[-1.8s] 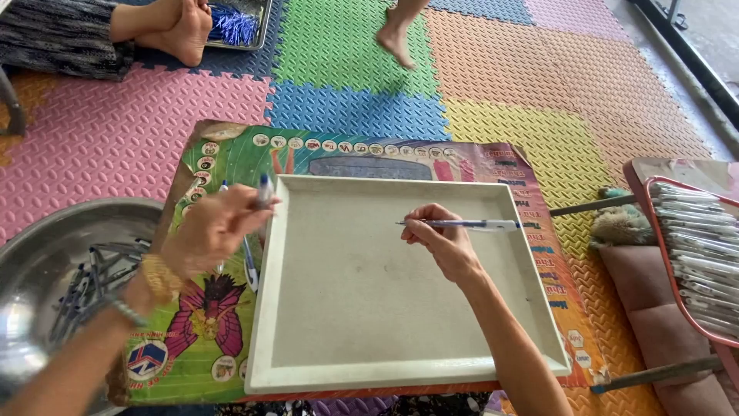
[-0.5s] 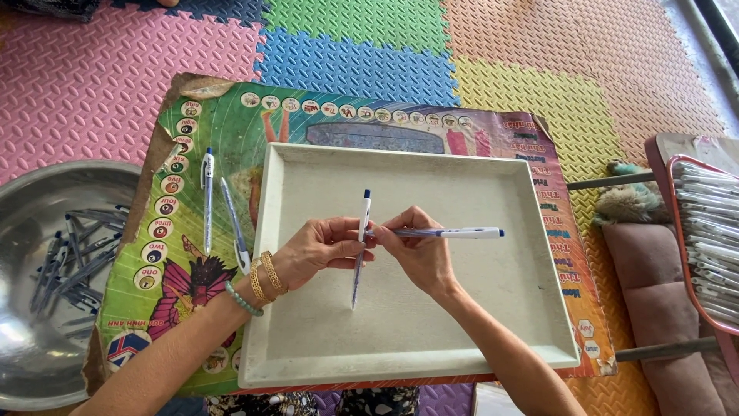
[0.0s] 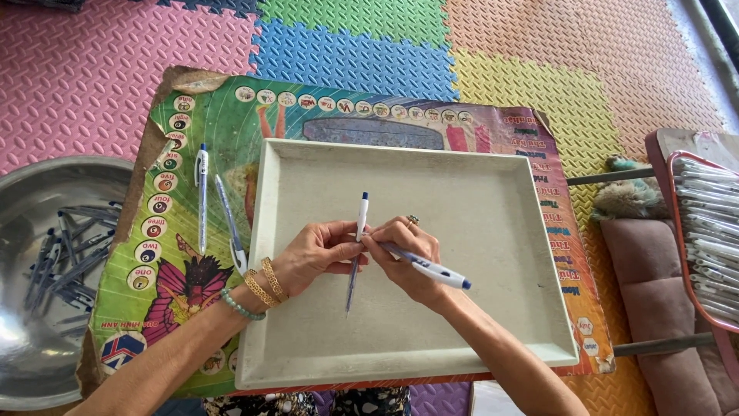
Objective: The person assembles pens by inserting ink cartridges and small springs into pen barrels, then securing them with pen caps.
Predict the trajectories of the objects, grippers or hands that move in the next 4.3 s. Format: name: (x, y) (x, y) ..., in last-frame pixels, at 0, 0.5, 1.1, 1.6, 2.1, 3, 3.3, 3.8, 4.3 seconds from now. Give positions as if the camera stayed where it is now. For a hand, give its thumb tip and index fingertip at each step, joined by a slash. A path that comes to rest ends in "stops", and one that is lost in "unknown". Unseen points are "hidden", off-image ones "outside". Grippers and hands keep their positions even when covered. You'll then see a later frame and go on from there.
blue and white retractable pen: (421, 265) (425, 245) (432, 194) (555, 154) (508, 185) (416, 219) (405, 207) (431, 188) (531, 148)
clear pen barrel with white clip: (357, 250) (357, 251) (361, 254) (363, 245) (389, 167) (321, 197) (313, 231) (321, 226) (326, 180)
short blue pen plunger: (365, 196) (363, 197) (433, 195) (490, 193) (500, 206) (518, 230) stops
thin blue ink cartridge: hidden hidden hidden hidden hidden (385, 221) (390, 213) (415, 194) (456, 176)
left hand: (363, 246)/(372, 228) (363, 249)/(371, 229) (368, 259)/(381, 238) (353, 258)/(366, 244) (420, 191)/(422, 192) (316, 202)/(323, 194) (295, 184)/(300, 176) (295, 228)/(305, 220) (287, 169)/(291, 156)
right hand: (366, 238)/(373, 240) (368, 237)/(376, 236) (387, 205)/(370, 202) (518, 167)/(504, 178) (515, 205)/(515, 213) (433, 209)/(422, 194) (425, 210)/(412, 199) (454, 194)/(444, 188) (518, 153)/(518, 169)

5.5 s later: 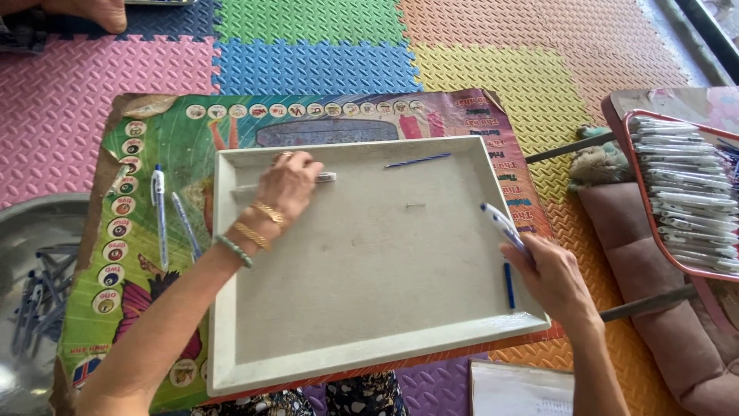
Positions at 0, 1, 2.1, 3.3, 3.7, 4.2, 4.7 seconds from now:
blue and white retractable pen: (508, 233) (400, 154) (388, 195) (407, 226) (407, 271) (415, 179) (470, 160)
clear pen barrel with white clip: (161, 217) (146, 195) (178, 202) (322, 253) (327, 258) (343, 267) (307, 223)
short blue pen plunger: hidden hidden (170, 153) (323, 195) (333, 200) (369, 225) (441, 206)
thin blue ink cartridge: (418, 161) (404, 171) (433, 176) stops
left hand: (307, 184)/(320, 175) (223, 185)/(223, 163) (208, 214)/(212, 180) (338, 250)/(341, 221) (338, 256)/(347, 231) (343, 278)/(356, 249) (320, 234)/(332, 228)
right hand: (509, 252)/(519, 261) (405, 170)/(405, 157) (368, 189)/(347, 204) (335, 234)/(346, 231) (342, 248)/(347, 252) (383, 206)/(382, 220) (459, 182)/(455, 192)

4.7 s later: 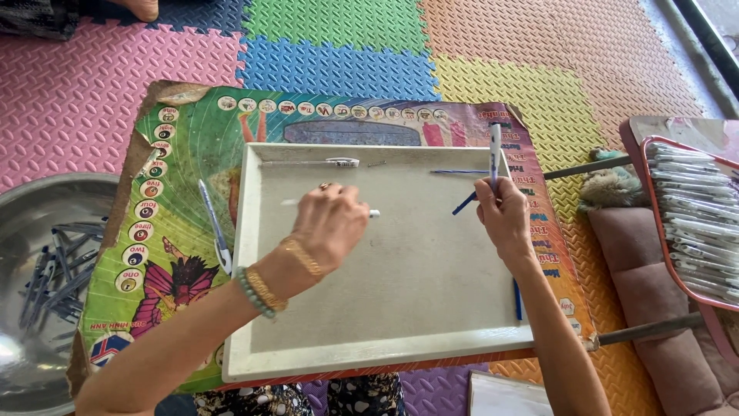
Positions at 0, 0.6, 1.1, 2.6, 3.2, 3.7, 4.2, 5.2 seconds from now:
blue and white retractable pen: (494, 162) (492, 172) (497, 205) (537, 141) (437, 168) (456, 179) (429, 189) (440, 204)
clear pen barrel with white clip: (333, 208) (348, 187) (383, 192) (293, 172) stops
clear pen barrel with white clip: (215, 225) (215, 225) (215, 225) (215, 225) (214, 185) (230, 185) (310, 199) (340, 247)
short blue pen plunger: (464, 203) (470, 208) (490, 272) stops
thin blue ink cartridge: hidden (405, 205) (442, 216) (450, 176) stops
left hand: (342, 222)/(353, 217) (364, 202)/(366, 201) (393, 208)/(395, 208) (248, 166)/(242, 148) (221, 204)/(243, 184) (255, 169)/(225, 110) (320, 192)/(308, 180) (355, 243)/(363, 217)
right hand: (481, 182)/(477, 192) (485, 190)/(490, 194) (476, 237)/(488, 217) (511, 155)/(495, 168) (416, 179)/(408, 196) (426, 180)/(410, 189) (391, 201)/(381, 203) (412, 202)/(385, 219)

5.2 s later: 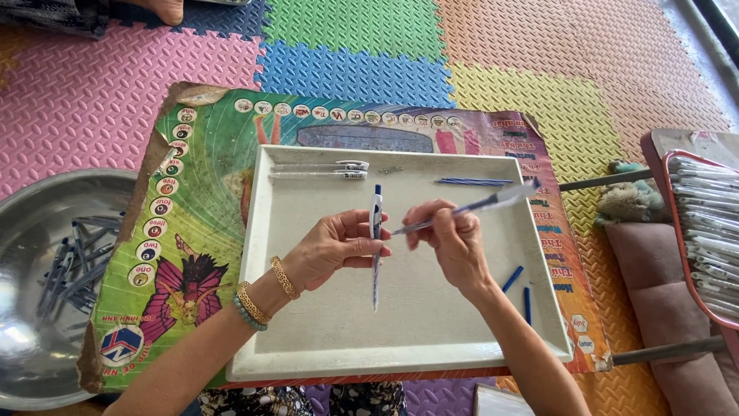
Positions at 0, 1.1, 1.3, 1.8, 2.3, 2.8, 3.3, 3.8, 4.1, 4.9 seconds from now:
blue and white retractable pen: (468, 209) (418, 302) (482, 219) (434, 182) (588, 179) (532, 244) (520, 146) (479, 171) (525, 148) (467, 171)
clear pen barrel with white clip: (376, 246) (374, 246) (376, 247) (380, 268) (360, 289) (364, 292) (355, 184) (370, 145) (337, 180) (318, 182)
short blue pen plunger: (378, 190) (377, 190) (392, 190) (458, 201) (523, 211) (513, 294) stops
thin blue ink cartridge: hidden hidden hidden hidden (431, 231) (440, 239) (459, 177) (455, 178) (470, 176) (457, 179)
left hand: (381, 245)/(389, 220) (387, 245)/(386, 226) (388, 247)/(392, 227) (388, 275)/(400, 239) (376, 291)/(406, 245) (384, 295)/(412, 250) (366, 190)/(376, 187) (387, 169)/(388, 168) (343, 183)/(349, 185) (317, 184)/(307, 153)
right hand: (440, 206)/(412, 222) (379, 249)/(376, 253) (422, 207)/(417, 221) (412, 206)/(404, 224) (559, 186)/(546, 194) (506, 251)/(512, 263) (494, 155)/(483, 163) (470, 170)/(467, 176) (501, 162)/(496, 169) (471, 181)/(472, 174)

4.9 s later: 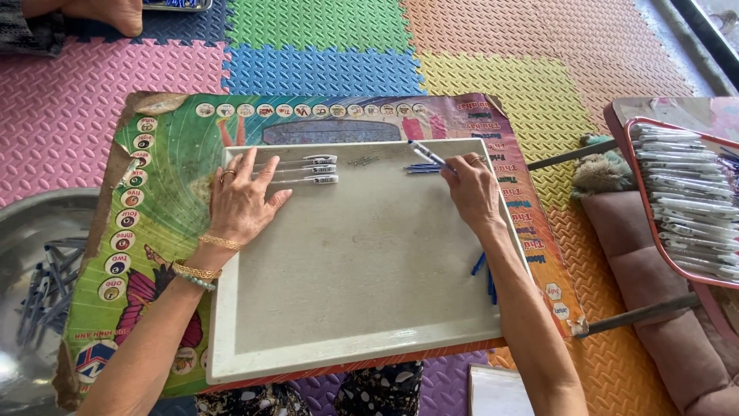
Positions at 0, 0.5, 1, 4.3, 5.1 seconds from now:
blue and white retractable pen: (439, 162) (424, 165) (414, 176) (461, 194) (449, 179)
left hand: (289, 190)/(275, 160) (276, 194)/(266, 161) (70, 321)/(59, 309) unknown
right hand: (444, 172)/(445, 165) (433, 178)/(434, 170) (428, 189)/(424, 173) (472, 204)/(470, 191) (457, 188)/(457, 177)

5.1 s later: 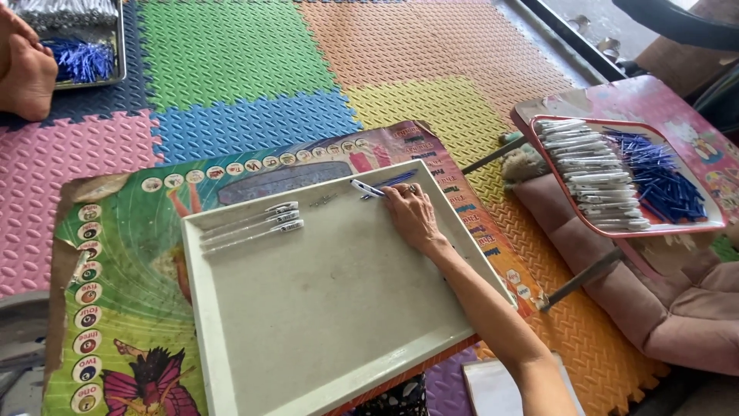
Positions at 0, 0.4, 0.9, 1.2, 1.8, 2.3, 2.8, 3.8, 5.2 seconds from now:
blue and white retractable pen: (375, 192) (368, 190) (352, 192) (352, 196) (315, 187) (330, 195) (331, 229) (322, 259) (410, 213)
clear pen barrel with white clip: hidden hidden (69, 264) (111, 276) (251, 228) (268, 269) (256, 273) (260, 278) (267, 332)
right hand: (384, 199)/(382, 189) (377, 198)/(376, 187) (364, 200)/(360, 189) (367, 202)/(362, 192) (290, 201)/(281, 207) (305, 212)/(293, 240) (272, 256)/(274, 246) (262, 266)/(269, 262) (409, 235)/(418, 241)

